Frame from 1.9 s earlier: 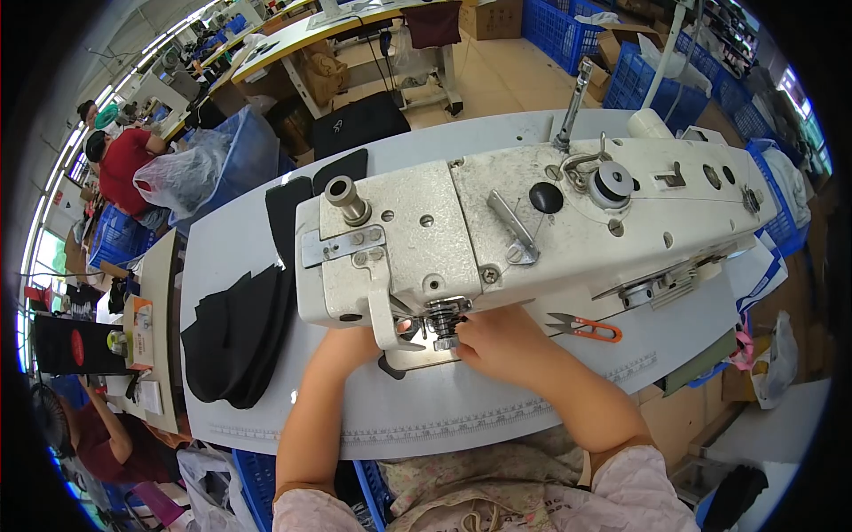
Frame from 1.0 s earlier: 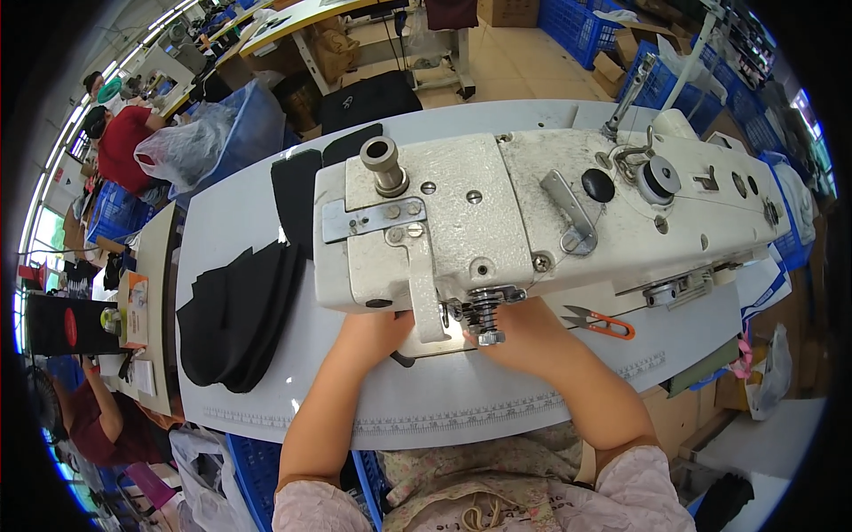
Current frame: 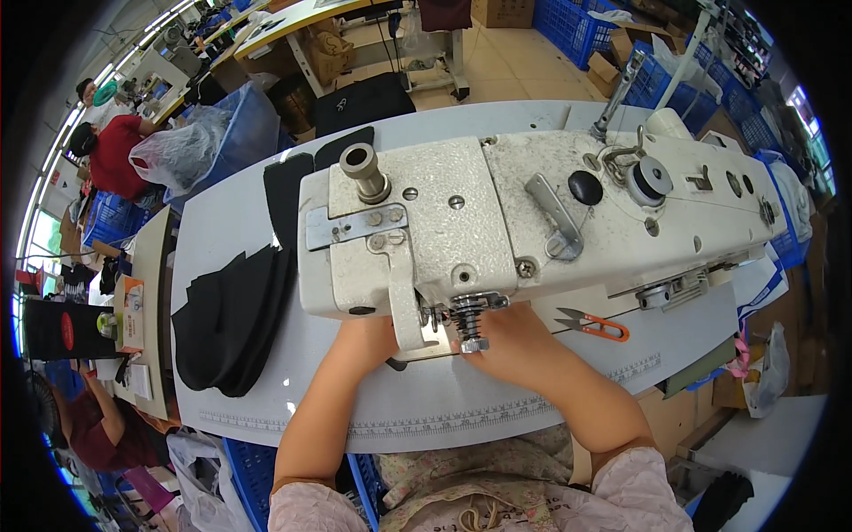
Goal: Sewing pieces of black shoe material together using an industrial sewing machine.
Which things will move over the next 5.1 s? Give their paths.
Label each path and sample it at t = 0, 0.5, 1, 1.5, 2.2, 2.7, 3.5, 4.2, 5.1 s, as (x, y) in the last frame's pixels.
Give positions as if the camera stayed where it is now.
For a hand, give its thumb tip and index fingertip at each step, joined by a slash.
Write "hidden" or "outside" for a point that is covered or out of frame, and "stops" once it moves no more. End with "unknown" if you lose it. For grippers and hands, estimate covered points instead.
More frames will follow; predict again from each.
black fabric shoe piece: hidden hidden hidden hidden hidden (271, 245) (216, 318) stops
black fabric shoe piece: (301, 169) (301, 169) (301, 169) (301, 169) (301, 169) (301, 169) (306, 201) (337, 133) hidden
left hand: (410, 311)/(411, 302) (411, 313)/(413, 300) (405, 307)/(409, 293) (408, 305)/(412, 286) (411, 291)/(416, 277) (262, 262)/(255, 287) (294, 226)/(270, 237) (348, 186)/(351, 180) (394, 311)/(388, 286)
right hand: (468, 346)/(480, 337) (467, 344)/(477, 336) (467, 339)/(476, 331) (467, 339)/(478, 332) (471, 334)/(483, 331) (476, 327)/(489, 319) (458, 337)/(486, 326) (463, 329)/(480, 310) (472, 328)/(475, 319)

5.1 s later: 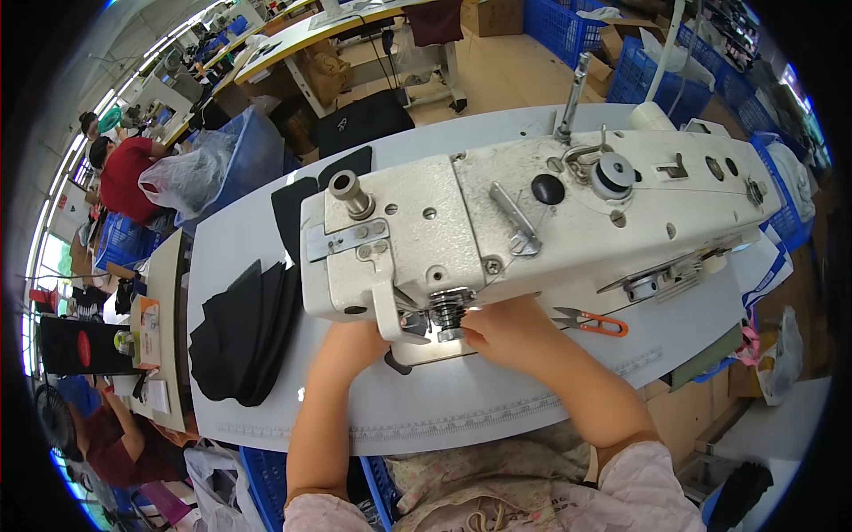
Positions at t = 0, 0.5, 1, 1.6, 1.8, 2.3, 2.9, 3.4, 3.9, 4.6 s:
left hand: (397, 320)/(391, 297) (407, 328)/(402, 300) (405, 319)/(403, 293) (405, 314)/(409, 305) (402, 311)/(406, 308) (406, 319)/(407, 312) (412, 315)/(409, 298) (407, 314)/(407, 301) (408, 314)/(408, 298) (377, 282)/(374, 264)

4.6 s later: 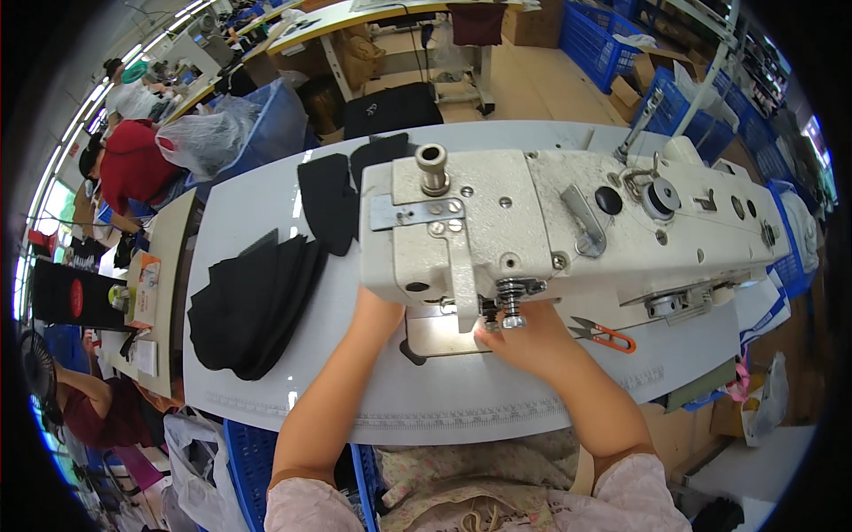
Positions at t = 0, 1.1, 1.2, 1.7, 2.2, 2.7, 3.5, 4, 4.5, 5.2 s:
black fabric shoe piece: (346, 189) (346, 189) (346, 189) (346, 189) (348, 201) (402, 120) (425, 137) (390, 147) (390, 150) (383, 152)
left hand: (405, 267)/(404, 248) (299, 246)/(276, 236) (332, 233)/(307, 233) (339, 223)/(314, 229) (339, 227)/(313, 231) (370, 177)/(384, 175) (422, 286)/(422, 259) (431, 313)/(431, 289) (428, 307)/(428, 285) (429, 303)/(431, 285)
right hand: (482, 333)/(501, 325) (484, 336)/(512, 324) (481, 337)/(509, 325) (482, 333)/(506, 325) (481, 333)/(505, 324) (481, 323)/(497, 300) (491, 329)/(496, 308) (492, 344)/(499, 331) (489, 339)/(500, 329) (490, 344)/(501, 338)

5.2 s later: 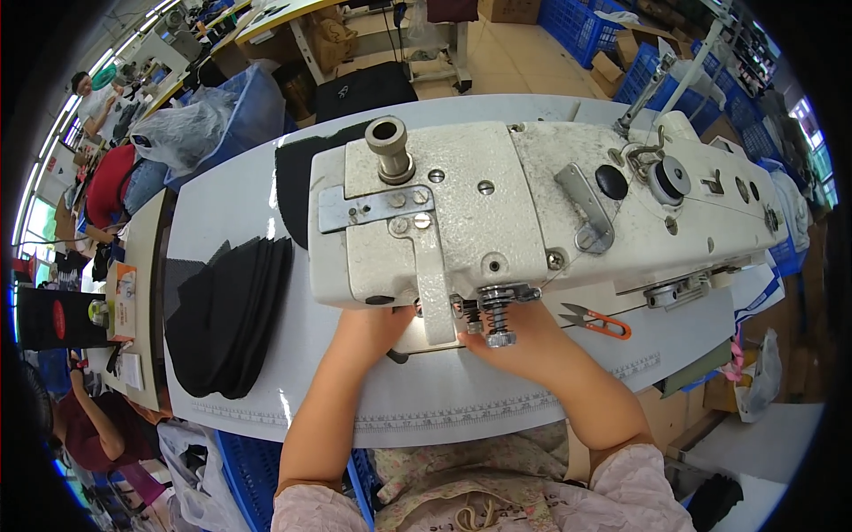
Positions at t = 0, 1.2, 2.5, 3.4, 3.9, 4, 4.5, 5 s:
black fabric shoe piece: (339, 136) (339, 135) (340, 134) (306, 175) (287, 200) (212, 269) (217, 315) (217, 315)
black fabric shoe piece: (293, 184) (293, 184) (293, 184) (293, 184) (293, 184) (293, 184) (293, 184) (319, 190)
left hand: (407, 295)/(408, 276) (411, 285)/(411, 267) (412, 279)/(413, 267) (411, 273)/(406, 254) (259, 266)/(256, 294) (188, 302)/(191, 317) (255, 246)/(231, 236) (321, 216)/(289, 220)

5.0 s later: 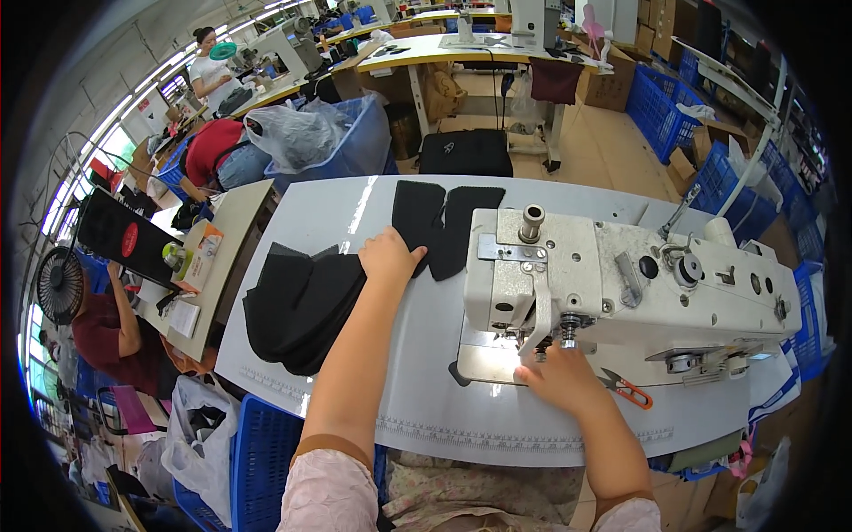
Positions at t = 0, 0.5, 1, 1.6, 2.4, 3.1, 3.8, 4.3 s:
black fabric shoe piece: (442, 231) (468, 174) (498, 199) (500, 197) (482, 198) hidden hidden hidden
left hand: (421, 252)/(391, 247) (428, 205)/(417, 202) (480, 244)/(478, 233) (475, 320)/(482, 298) (475, 340)/(479, 320) (481, 340)/(486, 317) (484, 348)/(486, 331) (484, 345)/(487, 328)
right hand: (523, 372)/(541, 374) (516, 373)/(530, 358) (517, 362)/(531, 339) (528, 370)/(537, 357) (527, 377)/(535, 367) stops

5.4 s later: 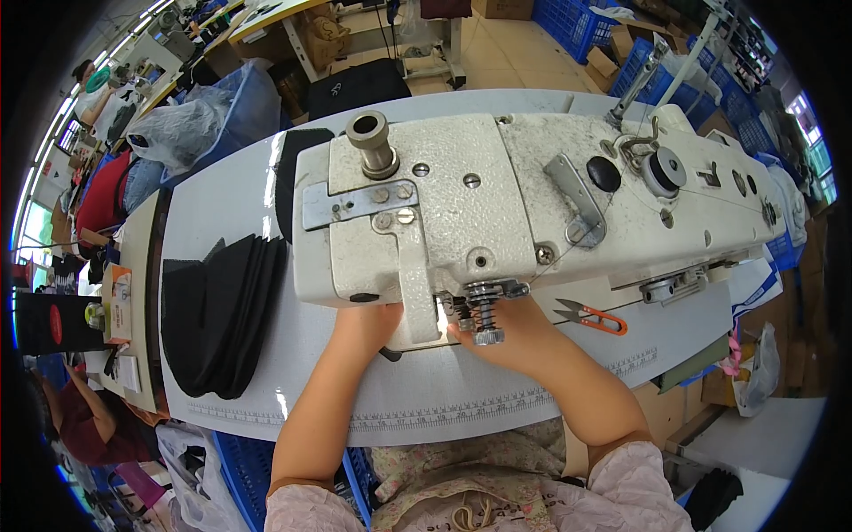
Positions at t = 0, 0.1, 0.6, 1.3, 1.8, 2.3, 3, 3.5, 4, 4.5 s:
black fabric shoe piece: hidden hidden hidden (317, 186) (210, 316) stops
black fabric shoe piece: (289, 162) (289, 162) (289, 162) (289, 162) (289, 162) (322, 182) (397, 123) (340, 133) hidden hidden
left hand: (399, 295)/(401, 278) (401, 293)/(402, 276) (402, 287)/(402, 269) (298, 255)/(298, 267) (176, 321)/(145, 312) (307, 216)/(280, 211) (381, 213)/(372, 201) (396, 291)/(395, 259) (398, 304)/(399, 271) (400, 300)/(397, 271)
right hand: (462, 328)/(472, 322) (462, 327)/(473, 322) (465, 327)/(479, 323) (460, 331)/(480, 322) (459, 327)/(475, 321) (461, 327)/(480, 324) (464, 302)/(471, 272) (472, 320)/(473, 309) (474, 324)/(481, 319) (469, 320)/(477, 318)

